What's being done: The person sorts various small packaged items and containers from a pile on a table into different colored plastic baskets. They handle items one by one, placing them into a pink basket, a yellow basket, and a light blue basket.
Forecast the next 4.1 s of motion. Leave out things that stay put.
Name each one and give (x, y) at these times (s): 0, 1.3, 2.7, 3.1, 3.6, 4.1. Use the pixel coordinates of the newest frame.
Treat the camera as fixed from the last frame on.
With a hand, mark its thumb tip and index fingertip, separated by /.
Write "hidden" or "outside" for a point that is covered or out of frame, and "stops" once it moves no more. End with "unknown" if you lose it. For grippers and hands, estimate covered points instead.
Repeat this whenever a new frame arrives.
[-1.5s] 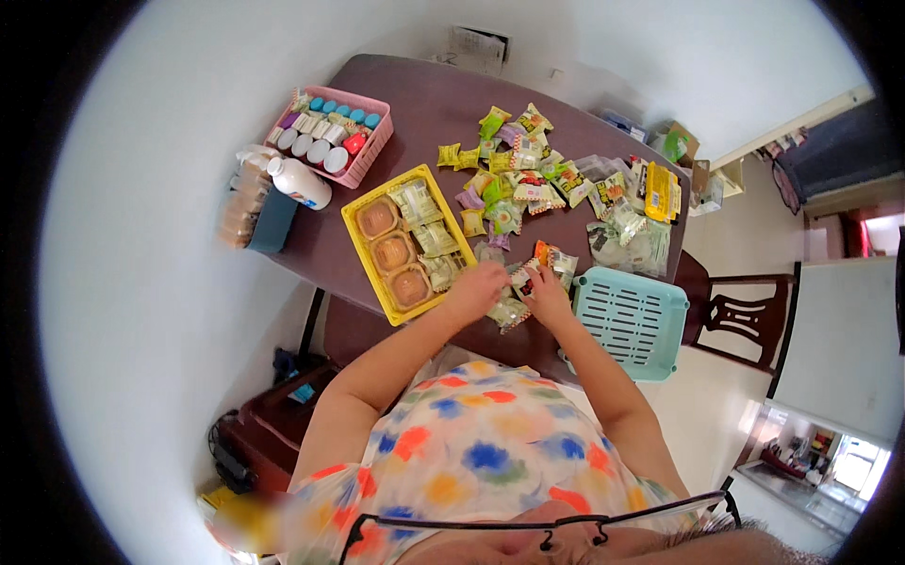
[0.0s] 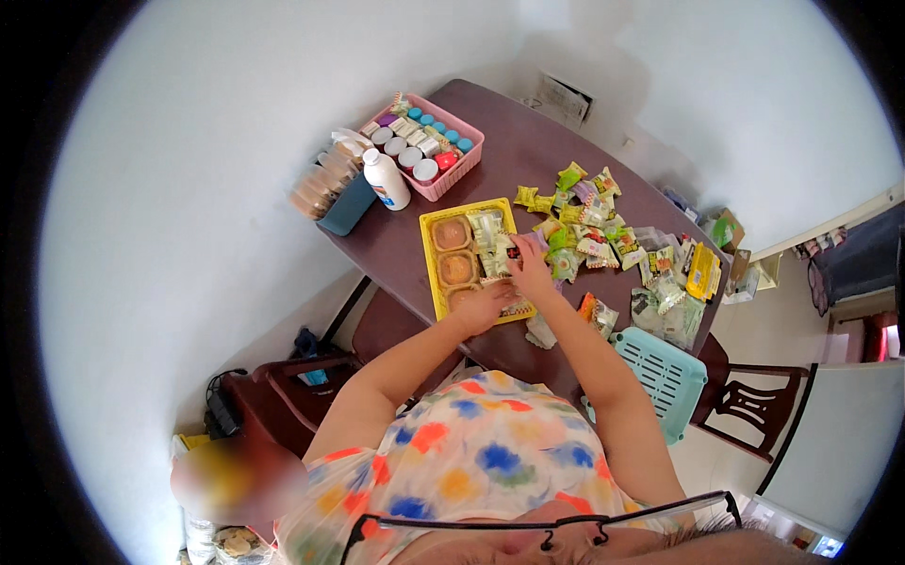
red and white snack packet: (509, 257) (503, 281) (497, 263) (497, 263) (497, 263) hidden
bunch of cream and yellow snack packets: (655, 266) (655, 266) (650, 265) (651, 269) (579, 265) (491, 232)
left hand: (495, 310)/(518, 296) (506, 306)/(509, 258) (613, 266)/(639, 253) (623, 281)/(648, 258) (569, 286)/(567, 248) (489, 256)/(483, 217)
right hand: (511, 262)/(514, 239) (510, 305)/(512, 275) (634, 288)/(654, 260) (631, 291)/(653, 264) (571, 303)/(588, 264) (499, 270)/(507, 229)

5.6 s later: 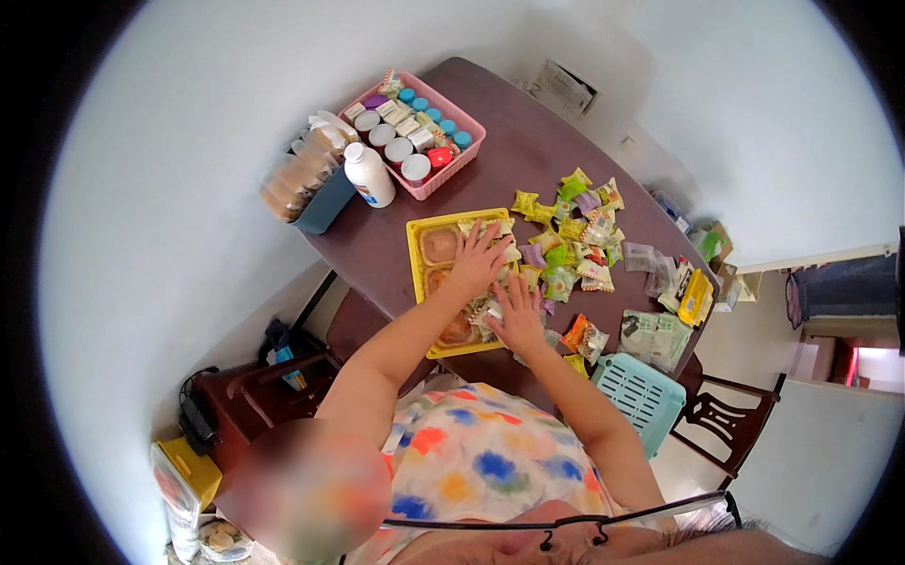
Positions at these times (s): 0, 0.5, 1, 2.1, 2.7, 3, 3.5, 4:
bunch of pale snack packets with checkered edges: (594, 270) (594, 270) (595, 273) (596, 301) (459, 249) (436, 252) (435, 255) (431, 262)
left hand: (502, 259)/(508, 237) (501, 260)/(504, 238) (584, 277)/(593, 238) (592, 309)/(603, 296) (450, 261)/(441, 246) (420, 263)/(409, 253) (422, 264)/(410, 251) (397, 266)/(392, 251)
right hand: (487, 318)/(499, 283) (486, 314)/(498, 283) (603, 292)/(606, 296) (594, 310)/(599, 304) (470, 261)/(481, 244) (470, 243)/(469, 221) (448, 314)/(437, 280) (461, 312)/(450, 295)

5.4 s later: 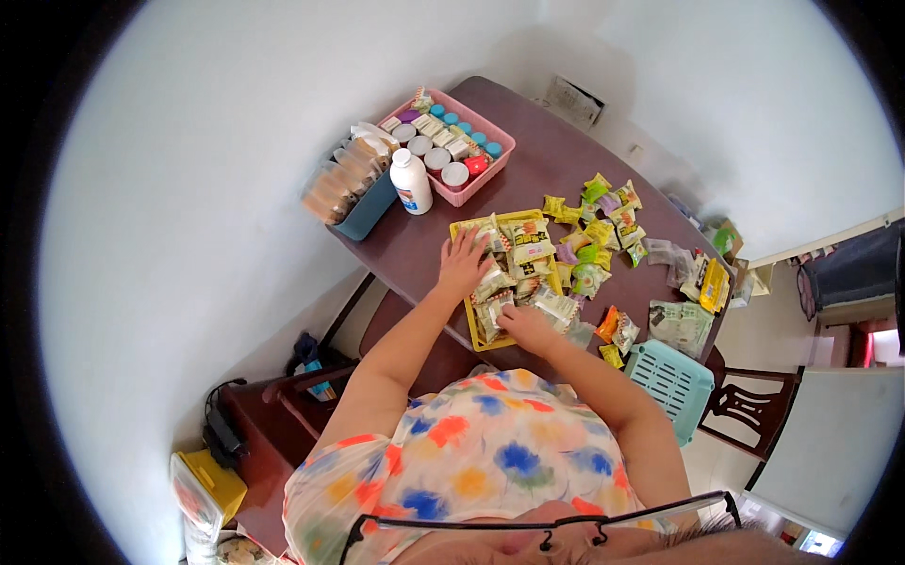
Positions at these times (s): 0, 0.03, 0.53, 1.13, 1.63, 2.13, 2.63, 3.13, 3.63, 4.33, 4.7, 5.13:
pale green snack packet: hidden hidden hidden hidden hidden hidden (616, 232) (603, 231) (594, 242) (524, 246) (486, 299) (502, 314)
cream snack packet with yellow lettering: hidden hidden hidden (625, 221) (625, 221) (625, 221) (625, 221) (624, 222) (615, 248) (587, 298) (528, 295) (513, 256)
small green snack packet: hidden hidden hidden (636, 253) (636, 253) (636, 253) (636, 253) (637, 271) (638, 287) (642, 278) stops
left hand: (490, 261)/(486, 235) (490, 261)/(486, 235) (497, 253)/(489, 228) (508, 328)/(516, 290) (510, 303)/(504, 273) (510, 296)/(507, 272) (599, 270)/(604, 245) (595, 253)/(605, 221) (593, 259)/(606, 227) (533, 255)/(516, 222) (485, 317)/(479, 274) (520, 337)/(520, 304)
right hand: (507, 329)/(502, 321) (508, 330)/(503, 321) (497, 326)/(494, 308) (550, 324)/(557, 291) (518, 312)/(519, 282) (539, 309)/(544, 282) (627, 306)/(636, 291) (618, 249)/(633, 227) (612, 267)/(624, 247) (590, 313)/(603, 289) (534, 316)/(534, 286) (508, 274)/(520, 245)

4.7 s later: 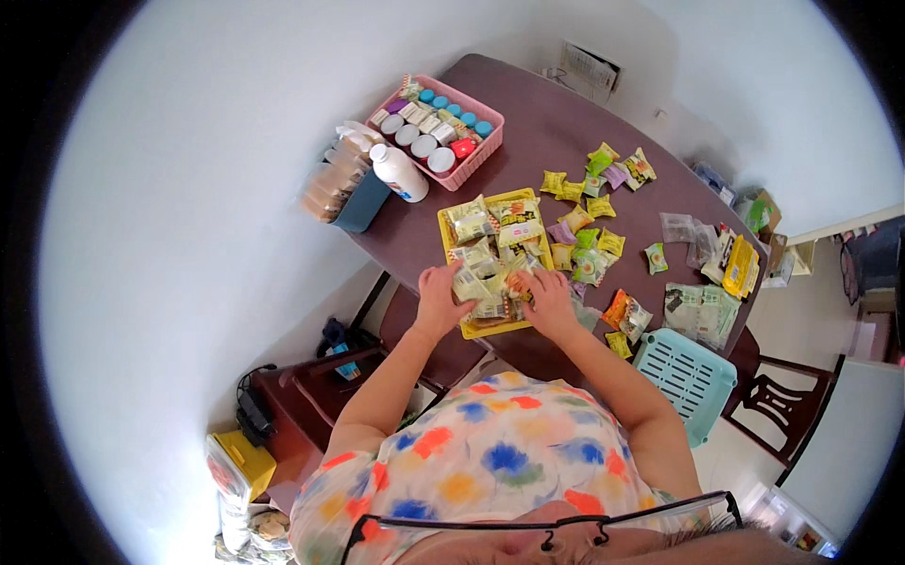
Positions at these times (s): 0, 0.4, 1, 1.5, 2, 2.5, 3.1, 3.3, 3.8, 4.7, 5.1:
yellow plastic basket: (498, 261) (498, 261) (498, 261) (498, 261) (513, 265) (525, 213) (562, 107) (545, 95) (493, 82) stops
pale green snack packet: (471, 287) (496, 300) (504, 303) (510, 305) (510, 305) (510, 305) (510, 305) (510, 305) (510, 305) hidden hidden
cream snack packet with yellow lettering: (523, 280) (506, 240) (512, 235) (514, 242) (514, 242) (514, 242) (514, 242) (514, 242) (514, 242) (514, 242) hidden
left hand: (473, 304)/(462, 262) (515, 324)/(513, 289) (498, 306)/(491, 276) (459, 291)/(458, 292) (485, 307)/(478, 306) (491, 262)/(488, 261) (516, 237)/(509, 193) (508, 237)/(504, 191) (509, 243)/(505, 198) (506, 237)/(504, 191) (534, 232)/(533, 215)
right hand: (526, 302)/(522, 272) (494, 260)/(505, 229) (499, 258)/(503, 227) (567, 318)/(570, 314) (540, 311)/(530, 312) (565, 265)/(554, 263) (596, 145)/(587, 149) (581, 118)/(573, 126) (535, 92)/(530, 102) (564, 134)/(558, 144) (699, 317)/(693, 313)

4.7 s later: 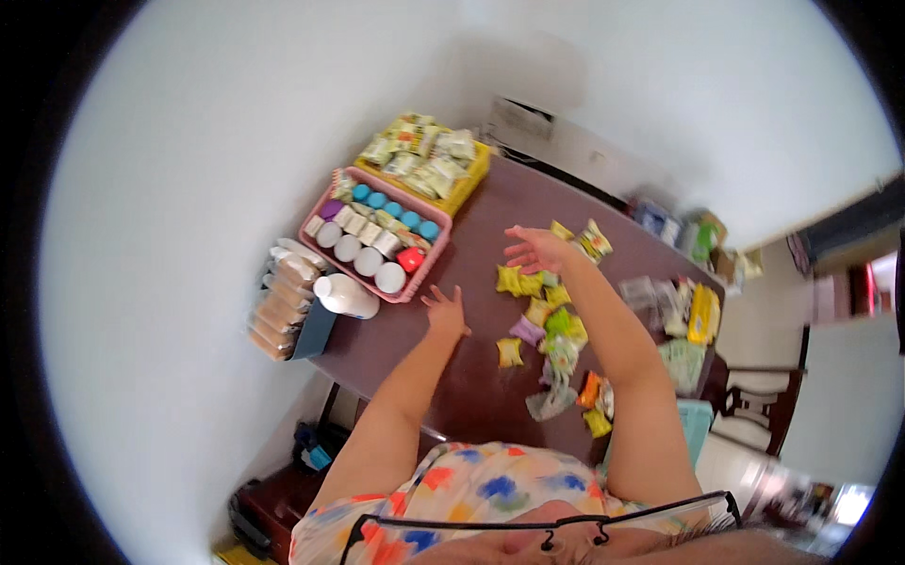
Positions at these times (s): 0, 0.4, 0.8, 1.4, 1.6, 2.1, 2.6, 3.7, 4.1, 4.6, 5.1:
light blue plastic basket: (672, 441) (672, 441) (672, 441) (651, 461) (636, 472) (537, 439) (525, 425) stops
stack of large yellow snack packs: (700, 314) (700, 314) (700, 314) (700, 314) (700, 314) (700, 314) (700, 314) (687, 309) (708, 323) (643, 404) (514, 439)
left hand: (467, 334)/(456, 286) (496, 329)/(492, 311) (582, 409)/(580, 389) (590, 464)/(584, 451) (573, 466)/(567, 458) (480, 441)/(464, 419) (509, 425)/(500, 408) (651, 315)/(636, 311) (670, 319)/(651, 319) (596, 381)/(591, 377) (457, 437)/(441, 424)
right hand: (518, 228)/(510, 234) (671, 379)/(664, 373) (686, 443)/(699, 434) (684, 455)/(687, 446) (679, 455)/(680, 446) (592, 429)/(595, 426) (595, 432)/(594, 429) (685, 300)/(676, 305) (711, 312)/(701, 308) (657, 390)/(649, 372) (522, 412)/(524, 383)

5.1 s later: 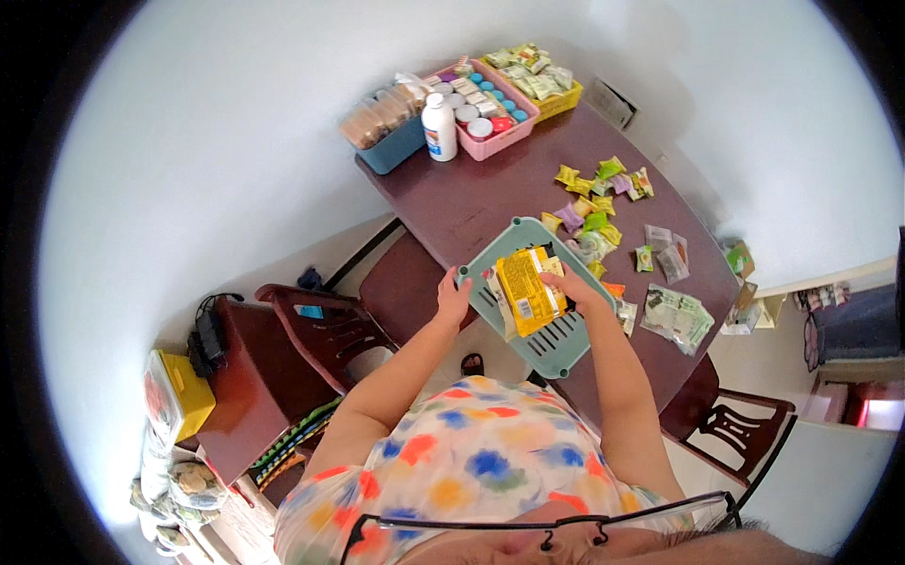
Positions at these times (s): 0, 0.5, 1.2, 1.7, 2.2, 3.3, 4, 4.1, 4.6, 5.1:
stack of large yellow snack packs: (527, 290) (512, 293) (507, 297) (494, 287) stops
stack of pale green and clear flat packets: (676, 318) (676, 318) (676, 318) (676, 318) (676, 318) (673, 318) (667, 326) (670, 329) (664, 352) (663, 334)
left hand: (473, 280)/(461, 270) (478, 289)/(470, 284) (483, 279)/(472, 258) (471, 271)/(461, 250) (585, 297)/(581, 277) (646, 286)/(643, 295) (656, 321)/(641, 302) (660, 328)/(646, 308) (638, 361)/(654, 330) (647, 347)/(636, 319)
right hand: (542, 275)/(548, 263) (513, 281)/(522, 258) (540, 302)/(531, 312) (520, 294)/(513, 299) (656, 351)/(649, 347) (692, 321)/(690, 324) (660, 327)/(662, 320) (662, 335)/(663, 325) (642, 370)/(670, 341) (654, 350)/(658, 330)

